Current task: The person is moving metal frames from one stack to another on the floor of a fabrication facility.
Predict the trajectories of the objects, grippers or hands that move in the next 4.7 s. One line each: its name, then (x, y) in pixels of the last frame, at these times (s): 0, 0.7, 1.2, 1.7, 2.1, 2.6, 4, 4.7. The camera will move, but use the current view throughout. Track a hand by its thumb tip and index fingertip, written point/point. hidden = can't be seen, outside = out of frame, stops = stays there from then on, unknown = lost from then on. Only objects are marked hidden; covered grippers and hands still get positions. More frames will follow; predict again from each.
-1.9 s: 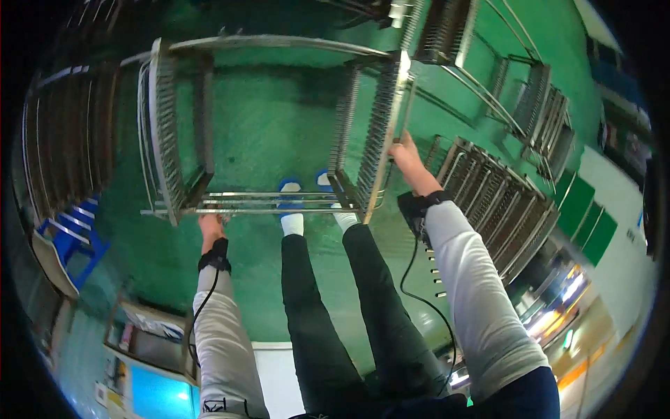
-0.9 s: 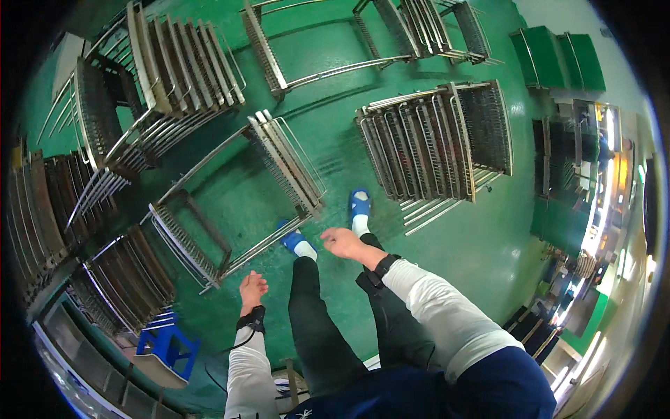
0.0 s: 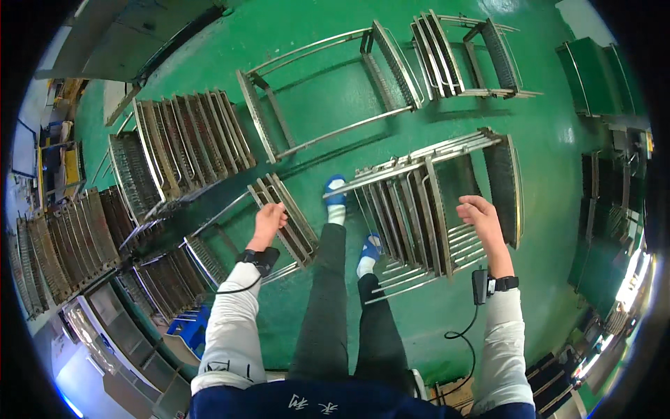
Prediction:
slotted metal rack frame: (327, 92) (327, 92) (320, 89) (322, 102) (325, 97) (325, 77) (309, 107) (374, 118)
left hand: (281, 204)/(283, 211) (257, 131)/(255, 136) (245, 120)/(235, 130) (250, 120)/(240, 129) (322, 90)/(317, 88) (378, 65)/(376, 67) (228, 147)/(228, 152) (220, 147)/(217, 145)
right hand: (466, 206)/(461, 200) (417, 95)/(429, 96) (404, 79)/(415, 85) (404, 97)/(415, 104) (393, 102)/(403, 105) (394, 56)/(397, 64) (343, 79)/(373, 56) (502, 176)/(511, 164)

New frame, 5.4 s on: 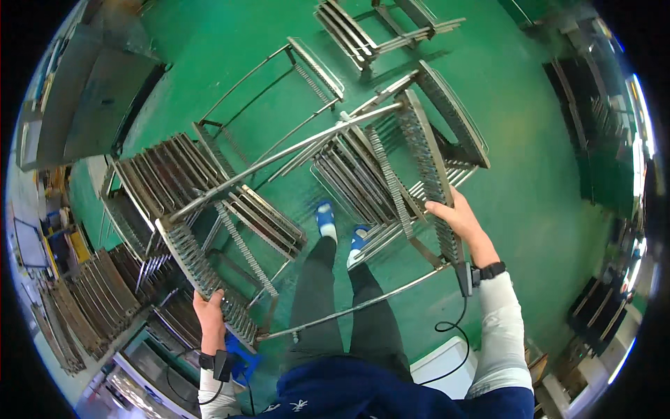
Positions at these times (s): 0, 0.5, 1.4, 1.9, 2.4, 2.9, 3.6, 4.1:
slotted metal rack frame: (319, 225) (305, 240) (291, 243) (290, 234) (300, 238) (300, 235) (314, 243) (319, 223)
left hand: (220, 292)/(211, 281) (238, 293)/(230, 282) (238, 294)/(226, 280) (227, 286)/(220, 276) (232, 283)/(225, 276) (243, 285)/(234, 277) (249, 291)/(238, 279) (258, 286)/(246, 276)
right hand: (429, 206)/(430, 185) (208, 192)/(230, 189) (218, 197)/(220, 188) (270, 315)/(278, 310) (306, 335)/(316, 346) (320, 333)/(334, 339) (325, 333)/(335, 335) (446, 187)/(443, 175)

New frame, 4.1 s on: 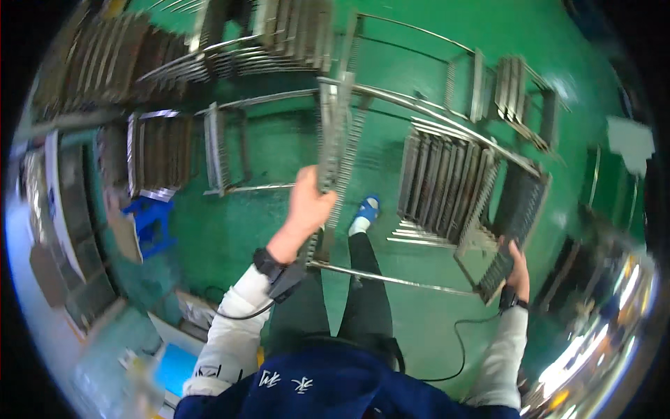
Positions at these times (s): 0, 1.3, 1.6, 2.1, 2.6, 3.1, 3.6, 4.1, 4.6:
slotted metal rack frame: (419, 189) (269, 144) (270, 144) (270, 149) (266, 149) (272, 148) stops
slotted metal rack frame with protruding rods: (414, 63) (414, 63) (414, 63) (414, 63) (414, 63) (414, 63) (414, 63) (396, 73) (397, 67)
left hand: (329, 191)/(325, 171) (213, 158)/(210, 151) (219, 155)/(215, 150) (218, 166)/(205, 155) (218, 164)/(206, 151) (224, 143)/(220, 137) (329, 70)/(327, 69) (344, 69)/(322, 63) (336, 56)/(320, 49)
right hand: (515, 244)/(511, 235) (312, 152)/(316, 148) (318, 150)/(324, 146) (322, 154)/(331, 142) (323, 158)/(334, 149) (315, 158)/(326, 155) (442, 88)/(441, 97) (441, 120)/(437, 123) (442, 120)/(444, 124)

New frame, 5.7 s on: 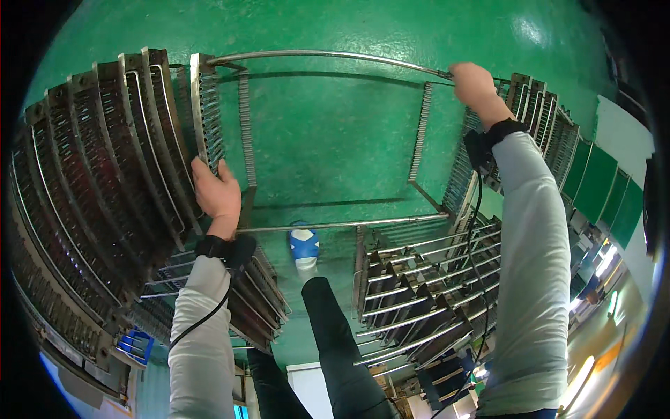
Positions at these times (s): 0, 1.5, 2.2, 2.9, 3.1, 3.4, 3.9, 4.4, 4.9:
slotted metal rack frame with protruding rods: (335, 141) (409, 310) (191, 385) (198, 328) (184, 373) (208, 343) (194, 342) (193, 312) (192, 310)
left hand: (221, 161)/(199, 157) (312, 352)/(318, 340) (285, 378)/(297, 371) (272, 372)/(274, 357) (212, 372)/(212, 370) (198, 358)/(200, 353) (154, 362)/(163, 362) (163, 334)/(163, 333) (156, 333)/(157, 334)
right hand: (451, 73)/(458, 71) (592, 353)/(599, 359) outside (200, 364)/(197, 357) (199, 393)/(196, 390) (250, 368)/(266, 361) (249, 349)/(262, 347) (237, 324)/(254, 318) (248, 322)/(265, 316)

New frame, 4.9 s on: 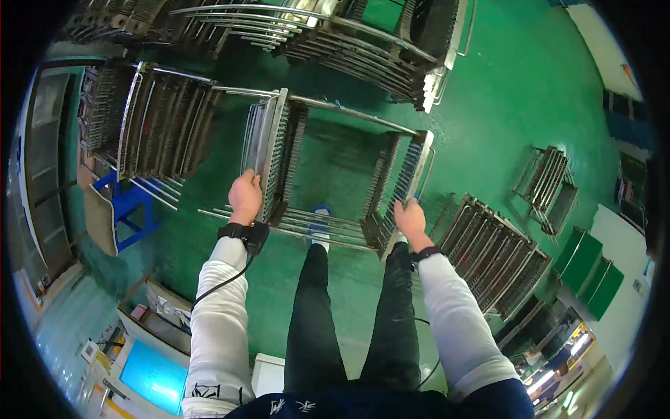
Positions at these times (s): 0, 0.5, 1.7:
left hand: (258, 174)/(254, 178) (349, 241)/(351, 236) (467, 340)/(477, 321)
right hand: (397, 201)/(406, 207) (430, 176)/(420, 181) (481, 226)/(475, 226)

